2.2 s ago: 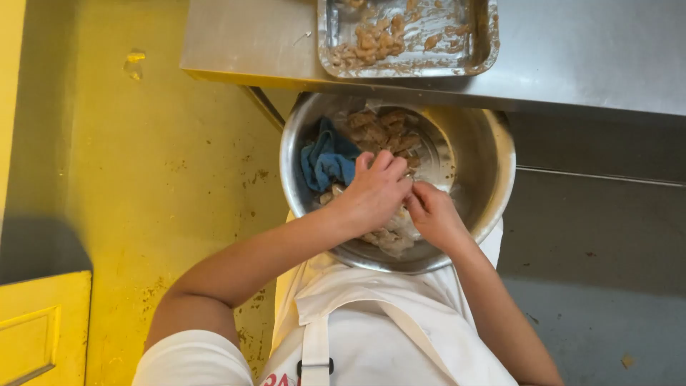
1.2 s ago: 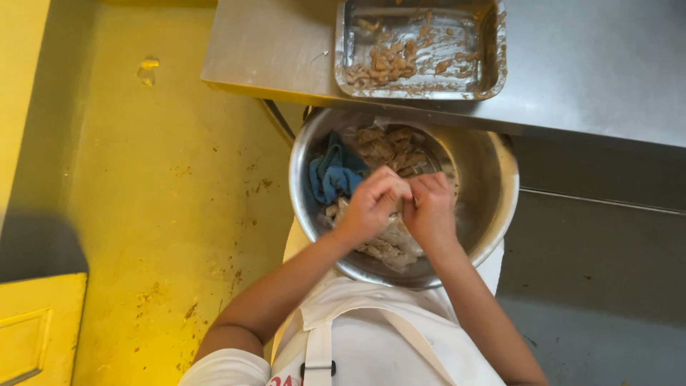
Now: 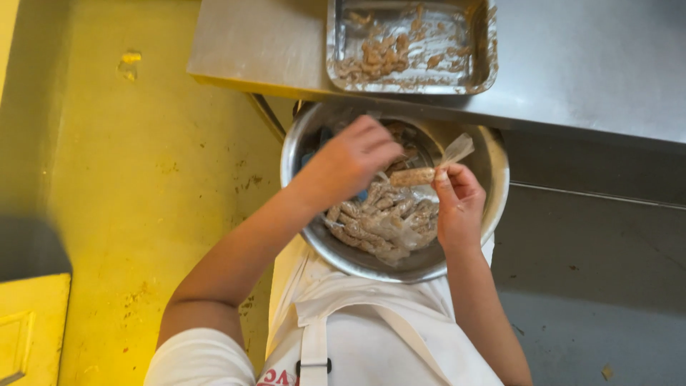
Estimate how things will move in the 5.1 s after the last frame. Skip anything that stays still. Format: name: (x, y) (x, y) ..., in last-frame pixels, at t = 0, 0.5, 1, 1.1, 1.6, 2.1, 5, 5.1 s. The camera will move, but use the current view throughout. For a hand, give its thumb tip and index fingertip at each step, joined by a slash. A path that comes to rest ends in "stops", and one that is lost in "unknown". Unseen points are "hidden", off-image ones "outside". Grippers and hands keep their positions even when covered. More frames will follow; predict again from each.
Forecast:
meat-filled plastic sleeve: (422, 175) (413, 191) (410, 202) (417, 203) (411, 204) (396, 220) hidden hidden
small metal pin: (383, 176) (375, 112) (304, 52) stops
left hand: (394, 157)/(397, 154) (357, 101)/(371, 106) (400, 187)/(403, 183) (414, 209)/(418, 199) (408, 209)/(412, 204) (392, 221)/(390, 217) (430, 216)/(426, 208) (433, 213)/(431, 207)
right hand: (441, 170)/(439, 170) (423, 192)/(422, 191) (422, 203)/(422, 200) (420, 202)/(419, 200) (412, 209)/(411, 206) (399, 218)/(403, 211) unknown

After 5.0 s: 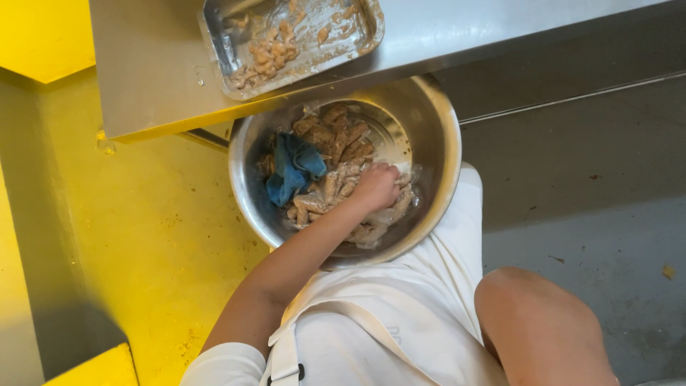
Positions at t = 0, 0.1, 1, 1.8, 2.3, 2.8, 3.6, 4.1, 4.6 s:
meat-filled plastic sleeve: (401, 180) (404, 182) (361, 164) (356, 199) (375, 169) (374, 170) (309, 204) (343, 152) (344, 165)
small metal pin: (199, 78) (199, 78) (199, 78) (199, 78) (199, 78) (199, 78) (199, 78) (230, 116) (214, 103)
left hand: (400, 186)/(395, 179) (395, 183)/(393, 178) (358, 160)/(365, 164) (331, 177)/(346, 157) (330, 154)/(329, 148) (243, 147)/(227, 103) (265, 131)/(263, 126) (216, 121)/(220, 119) (232, 100)/(243, 100)

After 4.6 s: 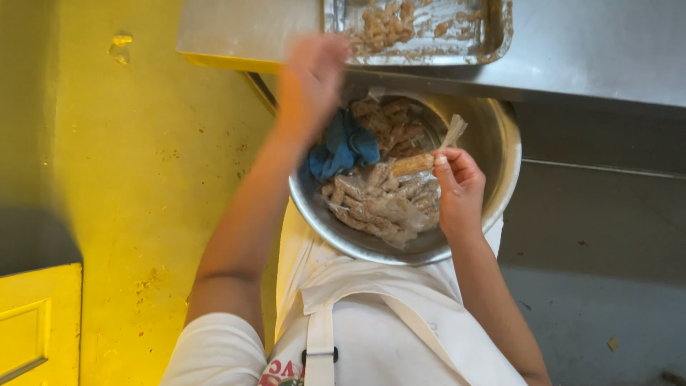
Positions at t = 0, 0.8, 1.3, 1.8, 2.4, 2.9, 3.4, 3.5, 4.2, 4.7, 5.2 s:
meat-filled plastic sleeve: (421, 163) (410, 192) (411, 190) (407, 169) (422, 145) hidden hidden hidden hidden hidden hidden
meat-filled plastic sleeve: hidden hidden hidden hidden hidden hidden (433, 171) (436, 171) (416, 181) (431, 169) (419, 179)
small metal pin: (311, 52) (293, 19) stops
left hand: (344, 59)/(354, 63) (403, 194)/(400, 191) (403, 187)/(403, 187) (381, 161)/(378, 149) (359, 123)/(354, 95) unknown
right hand: (439, 156)/(436, 157) (409, 190)/(411, 179) (406, 190)/(403, 187) (409, 169)/(401, 169) (428, 132)/(418, 131) (411, 210)/(415, 204) (432, 183)/(431, 174) (438, 175)/(429, 163) (421, 178)/(414, 190) (424, 175)/(411, 170) (435, 179)/(406, 159)

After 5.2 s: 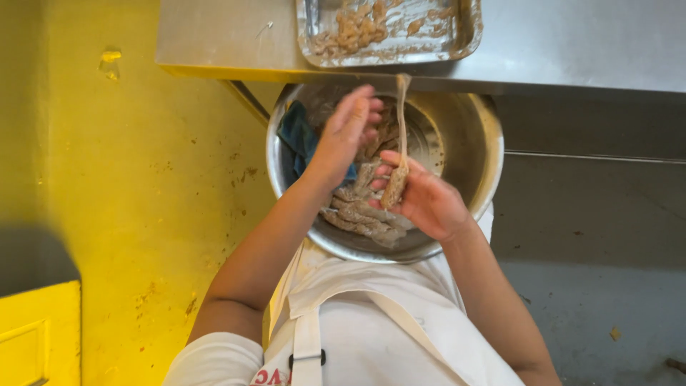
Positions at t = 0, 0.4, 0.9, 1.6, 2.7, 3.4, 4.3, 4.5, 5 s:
meat-filled plastic sleeve: (398, 177) (435, 184) hidden hidden hidden hidden hidden hidden hidden
meat-filled plastic sleeve: hidden hidden hidden hidden hidden (394, 158) (389, 168) (393, 169) (460, 175)
left hand: (361, 98)/(368, 90) (264, 13)/outside (279, 18)/(269, 15) (276, 17)/(270, 16) (367, 175)/(368, 165) (397, 119)/(408, 144) (342, 114)/(344, 90) (388, 165)/(393, 155) (350, 86)/(350, 82)
right hand: (412, 176)/(383, 159) (442, 198)/(425, 177) unknown

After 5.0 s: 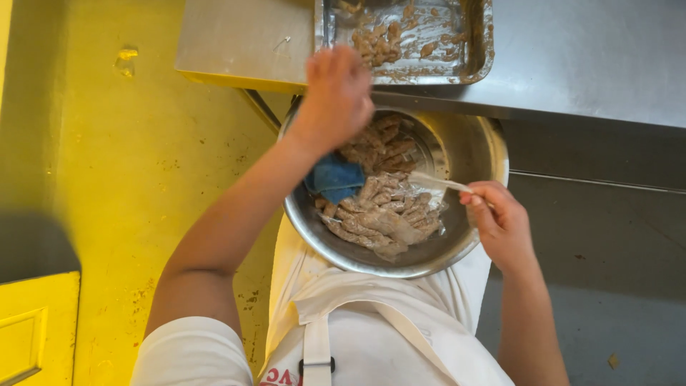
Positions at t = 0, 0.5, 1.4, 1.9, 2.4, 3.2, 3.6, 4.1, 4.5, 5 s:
blue cloth: (336, 178) (336, 178) (336, 178) (336, 178) (336, 178) (336, 178) (336, 178) (337, 145) (352, 150) (362, 155)
meat-filled plastic sleeve: (467, 195) (400, 182) (397, 167) (402, 162) (404, 177) (385, 209) (398, 196) (387, 194) (392, 185) (383, 167)
left hand: (364, 101)/(364, 97) (400, 185)/(407, 195) (296, 86)/(303, 83) (383, 161)/(386, 165) unknown
right hand: (465, 199)/(456, 199) (398, 171)/(400, 170) (416, 165)/(416, 166) (410, 158)/(407, 164) (420, 179)/(419, 177) (386, 206)/(395, 200) (391, 201)/(386, 199) (389, 188)/(382, 191) (390, 181)/(385, 187) (392, 174)/(385, 180)

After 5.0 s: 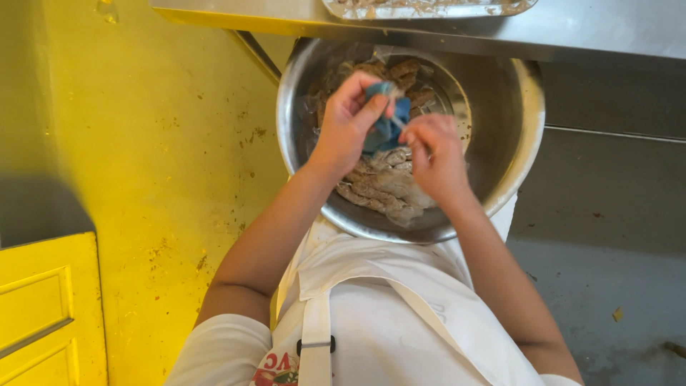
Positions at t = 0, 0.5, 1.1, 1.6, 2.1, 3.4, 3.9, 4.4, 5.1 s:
blue cloth: (386, 116) (378, 98) stops
meat-filled plastic sleeve: (401, 125) (400, 33) hidden hidden hidden hidden hidden hidden hidden
meat-filled plastic sleeve: hidden hidden (415, 149) (415, 154) (444, 133) (419, 155) (418, 168) (495, 164) (411, 123)
left hand: (388, 96)/(390, 92) (385, 152)/(396, 133) (420, 140)/(422, 140) (416, 115)/(421, 133) (298, 19)/outside (380, 75)/(391, 58) (415, 149)/(429, 133) (380, 54)/(381, 59) (412, 144)/(420, 155)
right hand: (411, 133)/(403, 141) (387, 187)/(390, 177) (436, 143)/(418, 122) (418, 147)/(403, 146) (446, 146)/(432, 151) (429, 133)/(419, 141) (418, 143)/(408, 151) (496, 153)/(480, 160) (433, 118)/(425, 117)

